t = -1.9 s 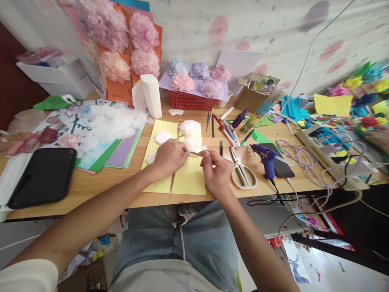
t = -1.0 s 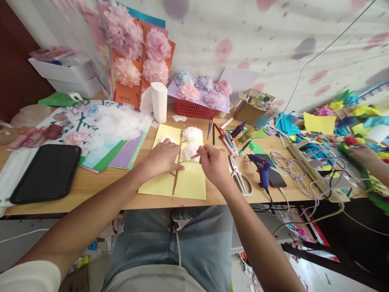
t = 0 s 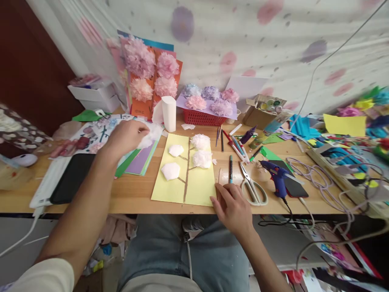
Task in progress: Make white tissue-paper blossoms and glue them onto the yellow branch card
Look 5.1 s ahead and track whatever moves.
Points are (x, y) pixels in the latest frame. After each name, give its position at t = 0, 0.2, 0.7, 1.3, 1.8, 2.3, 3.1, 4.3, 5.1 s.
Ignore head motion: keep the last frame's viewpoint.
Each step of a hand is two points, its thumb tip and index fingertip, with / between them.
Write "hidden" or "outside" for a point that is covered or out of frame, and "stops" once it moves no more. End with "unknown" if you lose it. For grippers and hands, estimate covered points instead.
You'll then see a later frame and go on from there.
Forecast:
small white tissue piece: hidden hidden hidden hidden (141, 138) (209, 163) (206, 173) (204, 177) (206, 182)
left hand: (148, 134)/(149, 135) (136, 136)/(136, 136) (144, 142)/(144, 143) (144, 143)/(145, 144) (144, 132)/(145, 133) (205, 166)/(208, 167) (209, 174)/(205, 172) (209, 176)/(207, 173) (210, 180)/(206, 172)
right hand: (213, 196)/(214, 185) (217, 194)/(215, 185) (218, 193)/(216, 187) (218, 192)/(215, 187) (221, 192)/(218, 187) (209, 167)/(205, 169) (210, 175)/(208, 172) (205, 175)/(206, 177) (206, 180)/(205, 176)

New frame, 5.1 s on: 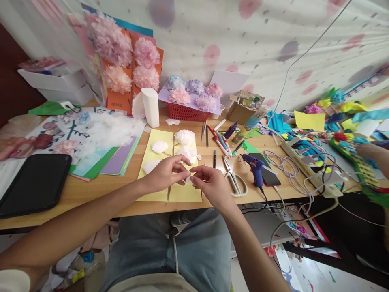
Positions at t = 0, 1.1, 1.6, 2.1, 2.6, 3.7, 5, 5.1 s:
thin wooden stick: (204, 172) (204, 172) (204, 172) (204, 172) (204, 172) (197, 169) (190, 162) (188, 162)
small white tissue piece: (190, 178) (190, 177) (190, 179) (190, 167) (184, 163) (182, 161) (180, 158) (180, 157)
left hand: (194, 175)/(191, 168) (194, 173)/(191, 172) (193, 178)/(192, 175) (193, 169)/(189, 169) (185, 164)/(182, 165) (181, 161)/(181, 163) (178, 165)/(176, 157) (178, 166)/(174, 155)
right hand: (190, 176)/(190, 172) (197, 174)/(193, 176) (190, 179)/(193, 177) (194, 166)/(196, 167) (211, 179)/(208, 176) (210, 177)/(206, 175) (197, 164)/(192, 166) (194, 159)/(190, 163)

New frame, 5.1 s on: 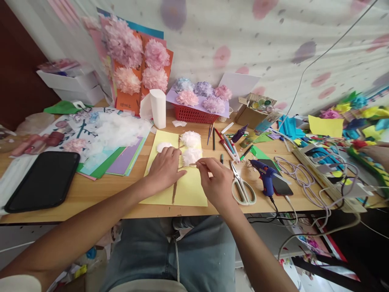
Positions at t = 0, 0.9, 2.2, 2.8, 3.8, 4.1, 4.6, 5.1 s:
thin wooden stick: (194, 165) (193, 163) (208, 194) stops
left hand: (183, 170)/(180, 158) (183, 172)/(178, 162) (132, 140)/(130, 143) (127, 133)/(130, 133) (124, 129)/(125, 130) (118, 124)/(117, 126) (118, 120)/(119, 125) (203, 166)/(200, 174)
right hand: (200, 164)/(196, 167) (201, 158)/(198, 163) (202, 202)/(199, 191) (205, 199)/(198, 192) (207, 199)/(199, 192) (207, 199)/(201, 192) (209, 196)/(204, 190) (203, 169)/(202, 162)

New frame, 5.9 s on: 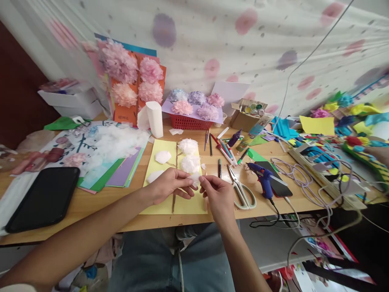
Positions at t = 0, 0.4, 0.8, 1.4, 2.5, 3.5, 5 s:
small white tissue piece: (196, 182) (206, 175) (202, 176) (198, 175) (194, 182) (193, 191) (193, 187)
left hand: (199, 183)/(198, 186) (160, 157)/(161, 158) (128, 151)/(127, 143) (198, 178)/(196, 177) (196, 183)/(192, 172) (194, 189)/(192, 175) (199, 187)/(194, 185)
right hand: (199, 177)/(198, 181) (211, 173)/(207, 175) (204, 172)/(202, 174) (202, 174)/(201, 175) (201, 184)/(198, 177) (191, 187)/(194, 188) (196, 184)/(194, 185)

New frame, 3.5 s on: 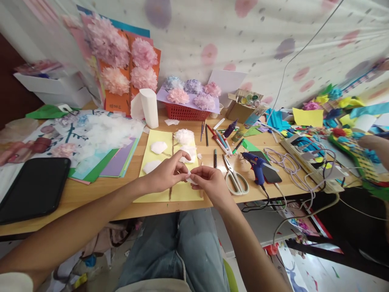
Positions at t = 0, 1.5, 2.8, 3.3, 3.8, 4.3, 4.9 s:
thin wooden stick: (201, 192) (201, 192) (201, 192) (201, 192) (215, 186) (200, 169) (198, 168)
small white tissue piece: (190, 178) (191, 175) (193, 175) (184, 164) stops
left hand: (191, 176)/(190, 164) (196, 174)/(191, 173) (195, 175)/(191, 176) (182, 166)/(183, 168) (181, 161)/(182, 163) stops
right hand: (189, 174)/(191, 176) (193, 172)/(192, 173) (194, 171)/(194, 177) (198, 209)/(199, 188) (220, 197)/(218, 197) (203, 174)/(201, 176) (200, 171)/(197, 173)

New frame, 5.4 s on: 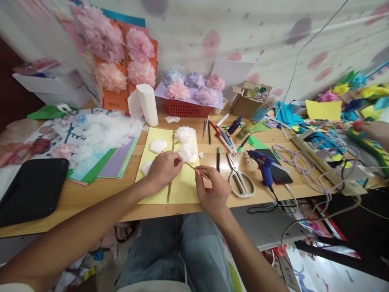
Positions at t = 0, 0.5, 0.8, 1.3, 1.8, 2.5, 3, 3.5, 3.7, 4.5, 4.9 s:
thin wooden stick: (196, 170) (195, 167) (192, 163) (182, 153) (183, 156) (208, 172) (204, 170) stops
small white tissue piece: hidden hidden hidden hidden hidden hidden hidden hidden (102, 134) (194, 167) (194, 172)
left hand: (180, 162)/(181, 165) (180, 163)/(180, 160) (181, 167)/(180, 159) (180, 169)/(179, 163) (182, 169)/(178, 162) (167, 158)/(167, 155) (107, 134)/(106, 132) (108, 137)/(107, 138) (105, 125)/(107, 127) (198, 162)/(197, 171) (200, 173)/(196, 172)
right hand: (200, 172)/(195, 174) (199, 171)/(196, 173) (195, 163)/(194, 170) (189, 154)/(187, 156) (188, 150)/(189, 156) (211, 184)/(204, 185) (209, 188)/(199, 184) (209, 190)/(198, 186) (212, 190)/(200, 186) (197, 164)/(196, 167) (195, 166)/(195, 169)

